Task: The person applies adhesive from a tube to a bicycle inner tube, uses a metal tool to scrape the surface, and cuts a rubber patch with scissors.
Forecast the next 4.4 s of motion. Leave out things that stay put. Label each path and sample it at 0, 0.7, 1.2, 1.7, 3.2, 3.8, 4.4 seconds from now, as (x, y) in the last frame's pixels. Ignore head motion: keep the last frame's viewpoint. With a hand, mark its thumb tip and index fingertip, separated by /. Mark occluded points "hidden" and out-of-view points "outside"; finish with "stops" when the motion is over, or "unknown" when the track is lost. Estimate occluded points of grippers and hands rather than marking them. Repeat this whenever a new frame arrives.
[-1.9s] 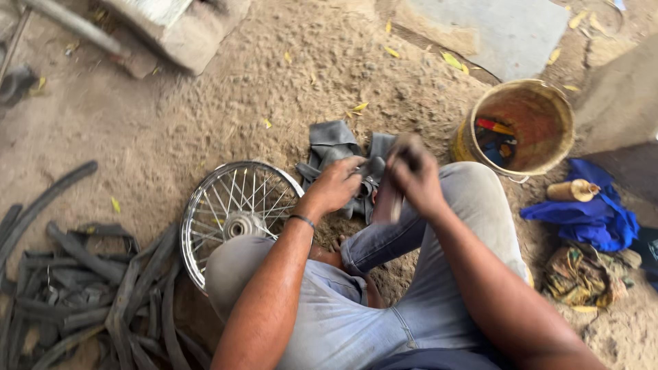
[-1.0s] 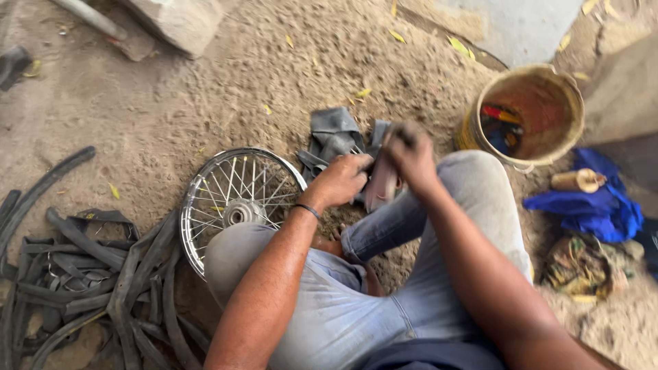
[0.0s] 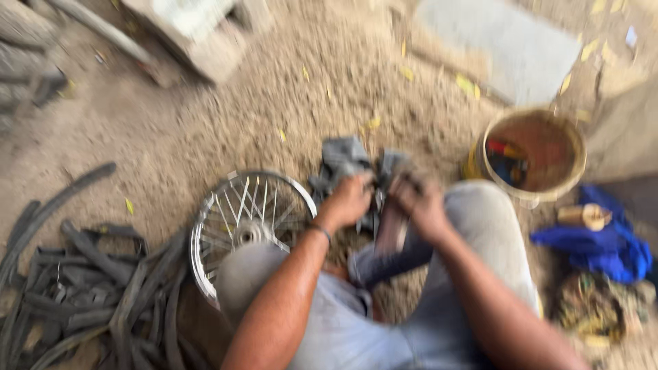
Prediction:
reddish-brown flat scraping tool: (395, 214) (403, 195) (386, 218) (404, 175) (406, 174) (384, 214) (405, 177)
left hand: (374, 188)/(375, 179) (375, 194)/(377, 187) (376, 198)/(387, 190) (372, 203)/(374, 204) (373, 200)/(374, 200) (373, 185)/(375, 169) (368, 188)/(374, 179)
right hand: (398, 180)/(397, 172) (403, 167)/(403, 163) (389, 187)/(392, 173) (410, 169)/(410, 166) (411, 163)/(412, 158) (386, 184)/(384, 173) (415, 156)/(416, 149)

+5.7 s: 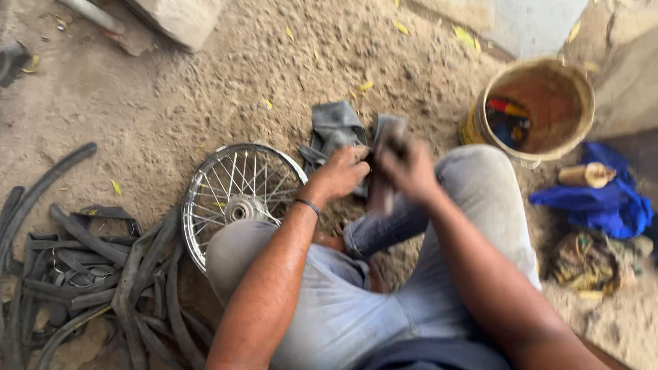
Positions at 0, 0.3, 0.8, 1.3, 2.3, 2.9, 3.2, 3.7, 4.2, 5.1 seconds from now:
small grey rubber strip: (368, 156) (366, 153) (365, 154) (374, 147) (366, 138) (365, 134) (364, 137) (373, 147) (370, 155) (378, 163)
reddish-brown flat scraping tool: (386, 173) (383, 187) (386, 152) (404, 138) (391, 154) (383, 162) (382, 162) (395, 148) (384, 180) (408, 147)
left hand: (367, 165)/(373, 156) (362, 159)/(372, 150) (362, 168)/(365, 166) (362, 158)/(371, 148) (355, 147)/(368, 136) (356, 147)/(365, 143) (358, 148)/(365, 149) (363, 158)/(368, 147) (370, 161)/(378, 153) (368, 169)/(376, 166)
right hand: (385, 143)/(390, 139) (386, 149)/(385, 139) (395, 133)/(398, 129) (418, 106)/(420, 101) (391, 124)/(392, 123) (382, 131)/(381, 131) (382, 129)/(383, 125) (396, 127)/(397, 122) (385, 138)/(386, 133) (409, 127)/(411, 118)

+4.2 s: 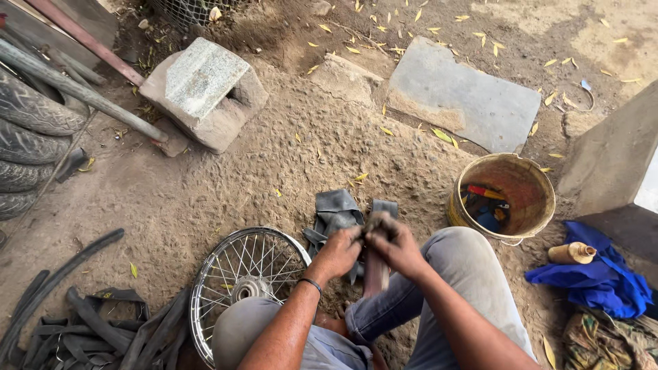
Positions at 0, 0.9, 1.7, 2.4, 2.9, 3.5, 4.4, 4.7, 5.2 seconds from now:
reddish-brown flat scraping tool: (376, 259) (398, 229) (391, 241) (393, 232) (379, 262) (395, 217) (376, 253) (386, 239) (371, 253)
left hand: (363, 242)/(370, 234) (362, 249)/(370, 246) (358, 242)/(365, 229) (360, 243)/(368, 232) (353, 240)/(361, 236) (358, 241)/(364, 228) (356, 232)/(364, 224) (351, 233)/(359, 227) (352, 239)/(358, 234)
right hand: (374, 221)/(374, 216) (396, 211)/(397, 203) (389, 215)/(388, 206) (390, 207)/(392, 202) (378, 222)/(377, 213) (395, 206)/(393, 203) (378, 220)/(376, 211) (388, 210)/(389, 206) (367, 233)/(367, 224)

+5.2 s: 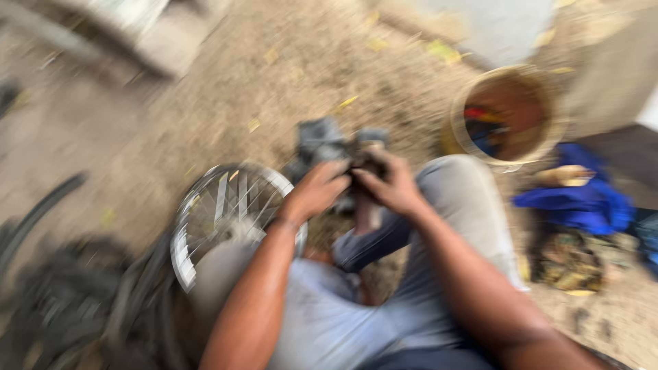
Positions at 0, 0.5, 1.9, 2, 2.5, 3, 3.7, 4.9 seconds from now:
small grey rubber strip: (352, 168) (350, 192) (342, 141) (340, 146) (322, 140) (328, 146) (335, 146) (331, 140)
reddish-brown flat scraping tool: (367, 197) (379, 160) (391, 154) (390, 159) (412, 125) stops
left hand: (346, 183)/(353, 176) (342, 193)/(356, 180) (336, 158)/(347, 149) (333, 157)/(344, 148) (328, 157)/(333, 147) (327, 155)/(336, 146) (330, 158)/(341, 147) (325, 155)/(340, 146)
right hand: (362, 175)/(362, 165) (383, 144)/(387, 136) (385, 149)/(388, 130) (382, 146)/(391, 122) (425, 275)/(395, 262) (430, 294)/(408, 280) (422, 269)/(409, 256) (456, 127)/(465, 108)

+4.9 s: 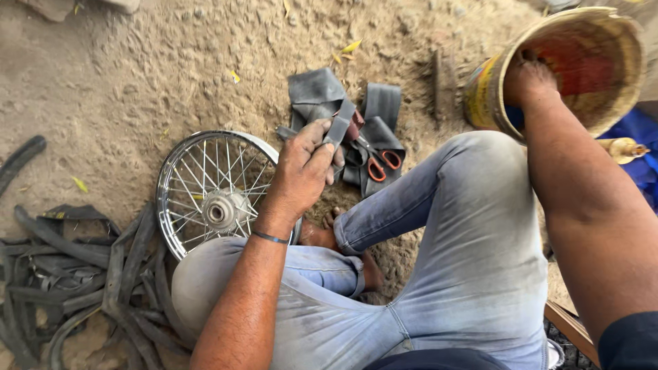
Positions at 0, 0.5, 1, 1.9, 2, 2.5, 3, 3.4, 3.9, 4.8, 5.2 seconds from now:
small grey rubber strip: (339, 123) (348, 133) (341, 127) (345, 136) (347, 134) (348, 132) (322, 130) (358, 141) (360, 152) (368, 149) (339, 131)
yellow and red adhesive tube: hidden (531, 105) (339, 190) (357, 186) (358, 185) (357, 183) (380, 150) (414, 137) (402, 146) (420, 135) (420, 138)
left hand: (331, 146)/(351, 133) (338, 155)/(352, 138) (337, 155)/(350, 141) (339, 157)/(352, 143) (340, 157)/(353, 143) (343, 154)/(353, 149) (323, 146)/(330, 128) (349, 162)/(364, 148) (360, 172)/(379, 159) (360, 175)/(372, 146) (331, 151)/(346, 138)
right hand: (497, 74)/(513, 47) (547, 74)/(572, 45) (366, 156)/(368, 146) (391, 155)/(387, 150) (391, 159)/(389, 149) (403, 148)/(401, 133) (419, 123)/(415, 116) (420, 126)/(401, 111) (395, 140)/(396, 119) (409, 129)/(409, 110) (421, 122)/(419, 102)

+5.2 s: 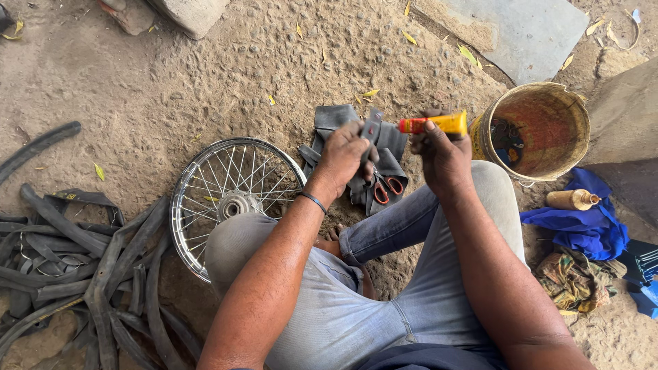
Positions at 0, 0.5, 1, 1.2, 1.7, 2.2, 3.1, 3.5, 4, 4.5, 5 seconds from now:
small grey rubber strip: (371, 127) (344, 109) (348, 96) (347, 96) (354, 103) (374, 111) (395, 135) (402, 141) (400, 138) (384, 125) (378, 131)
yellow and red adhesive tube: (434, 124) (388, 127) (371, 128) (369, 129) (370, 133) (371, 154) (372, 172) (374, 178) (375, 176) (375, 167) (407, 187)
left hand: (363, 140)/(375, 134) (343, 120)/(352, 114) (347, 114)/(355, 101) (347, 114)/(354, 103) (352, 120)/(361, 108) (366, 129)/(376, 120) (377, 145)/(391, 139) (382, 152)/(395, 148) (382, 150)/(396, 143) (374, 140)/(385, 134) (366, 143)/(380, 128)
right hand: (431, 123)/(430, 112) (417, 141)/(398, 122) (382, 155)/(379, 138) (379, 157)/(378, 140) (373, 160)/(376, 146) (405, 146)/(400, 140) (406, 152)/(403, 143) (400, 152)/(391, 133) (404, 137)/(389, 127) (397, 139)/(384, 143) (403, 190)/(402, 181)

